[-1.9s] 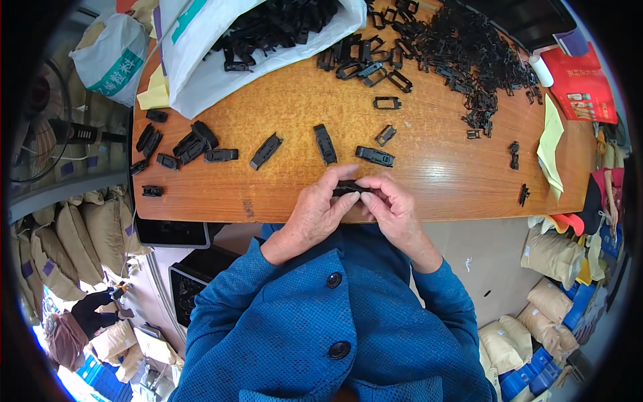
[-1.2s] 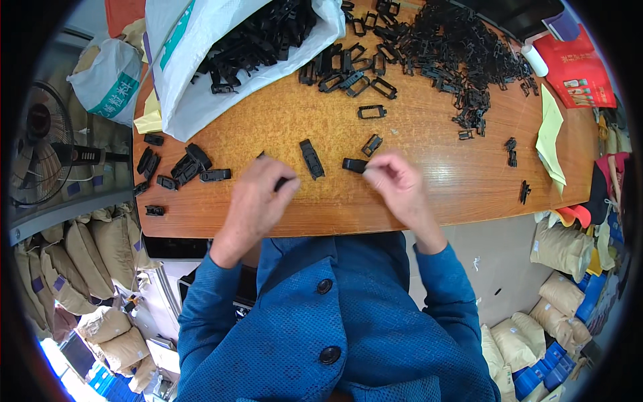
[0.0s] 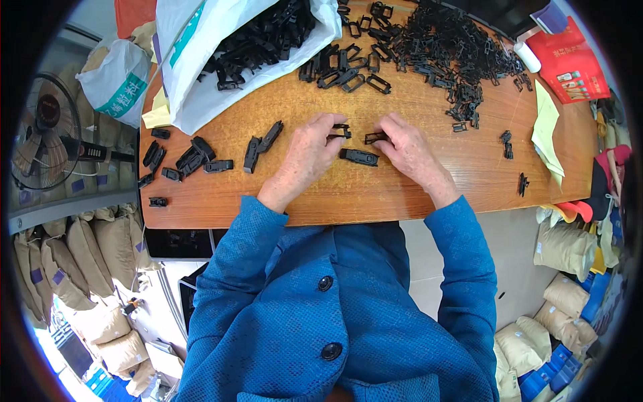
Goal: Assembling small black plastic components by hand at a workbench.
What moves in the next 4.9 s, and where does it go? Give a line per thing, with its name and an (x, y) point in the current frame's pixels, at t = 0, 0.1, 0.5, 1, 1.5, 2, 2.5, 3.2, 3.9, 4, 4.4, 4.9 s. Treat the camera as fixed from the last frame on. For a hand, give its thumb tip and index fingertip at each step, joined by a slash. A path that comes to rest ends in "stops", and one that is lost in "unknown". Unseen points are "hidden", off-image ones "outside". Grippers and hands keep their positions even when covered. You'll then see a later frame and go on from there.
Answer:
black rectangular plastic frame: (340, 131) (342, 134) (353, 141) (352, 145) (369, 117) (368, 130) (355, 154) (360, 162) (350, 149) (352, 151) (365, 193) (365, 193)
small black plastic insert: (376, 137) (376, 136) (360, 141) hidden hidden hidden hidden hidden hidden hidden hidden hidden
black plastic buckle body: hidden hidden hidden hidden hidden (220, 92) (335, 141) (354, 161) (347, 148) (349, 149) hidden hidden
black rectangular plastic frame: (378, 84) (378, 84) (378, 84) (378, 84) (378, 84) (378, 84) (378, 84) (378, 84) (378, 84) (378, 84) (385, 88) (391, 113)
small black plastic insert: (459, 128) (459, 128) (459, 128) (459, 128) (459, 128) (459, 128) (459, 128) (459, 128) (459, 128) (459, 128) (458, 129) (430, 127)
left hand: (339, 138)/(341, 120) (343, 143)/(345, 123) (356, 153)/(356, 126) (361, 155)/(361, 140) (326, 114)/(325, 111) (225, 97)/(219, 88) (335, 150)/(336, 130) (343, 169)/(357, 139) (364, 153)/(359, 121) (366, 156)/(365, 128) (368, 89)/(380, 77) (394, 120)/(392, 103)
right hand: (381, 141)/(379, 131) (380, 140)/(378, 130) (375, 144)/(371, 140) (373, 149)/(367, 142) (382, 116)/(373, 110) (370, 123)/(369, 105) (366, 153)/(362, 141) (366, 166)/(364, 157) (367, 151)/(367, 140) (370, 154)/(372, 143) (465, 136)/(465, 129) (427, 137)/(430, 132)

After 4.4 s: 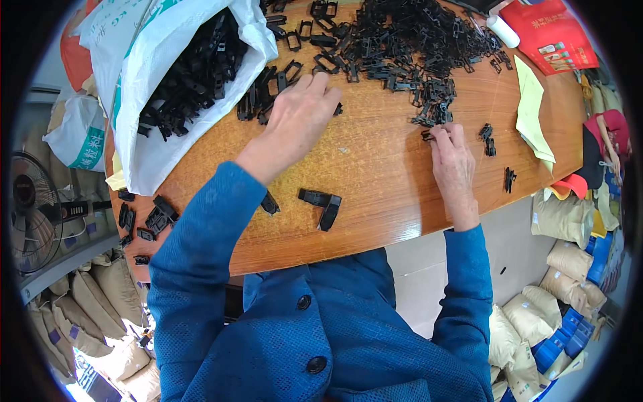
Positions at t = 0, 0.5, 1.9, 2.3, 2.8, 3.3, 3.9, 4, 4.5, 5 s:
black rectangular plastic frame: (335, 107) (345, 136) (341, 145) (310, 159) (309, 191) (316, 194) (310, 184) (303, 177) stops
small black plastic insert: (428, 135) (392, 146) hidden hidden hidden hidden hidden hidden hidden hidden
black plastic buckle body: hidden hidden hidden (234, 129) (297, 184) (312, 195) hidden hidden hidden hidden
small black plastic insert: hidden hidden hidden hidden hidden hidden hidden hidden (394, 132) (382, 139)
left hand: (317, 110)/(328, 95) (349, 143)/(346, 123) (177, 104)/(169, 94) (234, 139)/(228, 105) (294, 198)/(299, 161) (329, 201)/(323, 171) (320, 183)/(319, 165) (297, 151)/(290, 137) (290, 116)/(287, 110) (310, 143)/(308, 138)
right hand: (438, 141)/(437, 133) (391, 156)/(393, 149) (348, 153)/(345, 135) (323, 156)/(315, 148) (323, 191)/(317, 183) (337, 202)/(333, 186) (374, 170)/(374, 151) (409, 138)/(410, 120) (402, 143)/(403, 136) (387, 147)/(388, 146)

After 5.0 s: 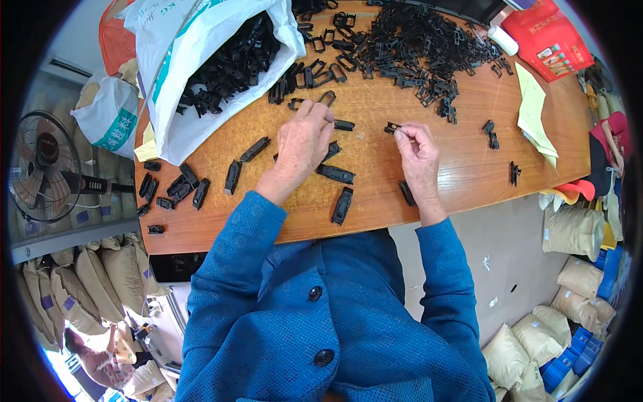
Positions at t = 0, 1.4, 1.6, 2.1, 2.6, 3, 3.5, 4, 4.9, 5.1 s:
small black plastic insert: (393, 128) (375, 158) hidden hidden hidden hidden hidden hidden hidden hidden
black rectangular plastic frame: hidden (366, 161) (361, 158) (323, 144) (329, 133) (319, 142) (331, 165) (333, 167) (313, 134) (304, 130)
black plastic buckle body: hidden hidden hidden hidden hidden (243, 115) (325, 154) (330, 164) (313, 147) hidden
left hand: (330, 126)/(329, 122) (368, 171)/(366, 141) (364, 171)/(363, 135) (340, 154)/(336, 127) (202, 107)/(209, 98) (245, 117)/(240, 103) (319, 150)/(328, 137) (325, 162)/(329, 149) (330, 150)/(329, 129) (327, 141)/(321, 131)
right hand: (398, 134)/(399, 134) (385, 164)/(387, 161) (376, 167)/(378, 164) (355, 156)/(346, 142) (349, 147)/(345, 133) (339, 146)/(336, 137) (344, 166)/(342, 157) (345, 170)/(343, 163) (333, 153)/(336, 147) (361, 111)/(364, 105)

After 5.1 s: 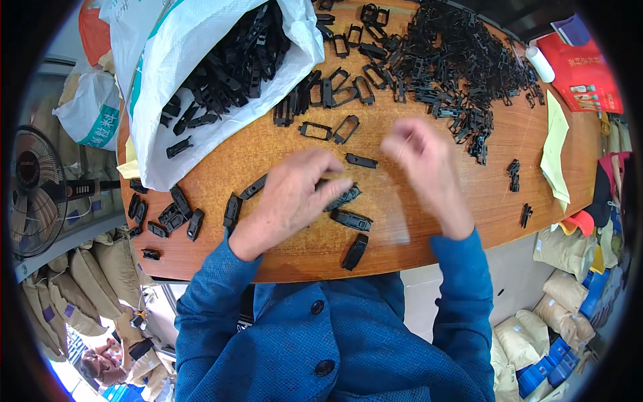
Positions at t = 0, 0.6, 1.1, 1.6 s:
black rectangular plastic frame: (346, 129) (351, 126) (372, 195) (379, 217)
small black plastic insert: hidden (406, 107) (387, 195) hidden
left hand: (346, 184)/(338, 169) (348, 137)/(340, 122) (371, 176)/(386, 181) (380, 212)/(390, 203)
right hand: (388, 145)/(392, 137) (411, 117)/(415, 114) (404, 203)/(402, 198) (394, 223)/(389, 224)

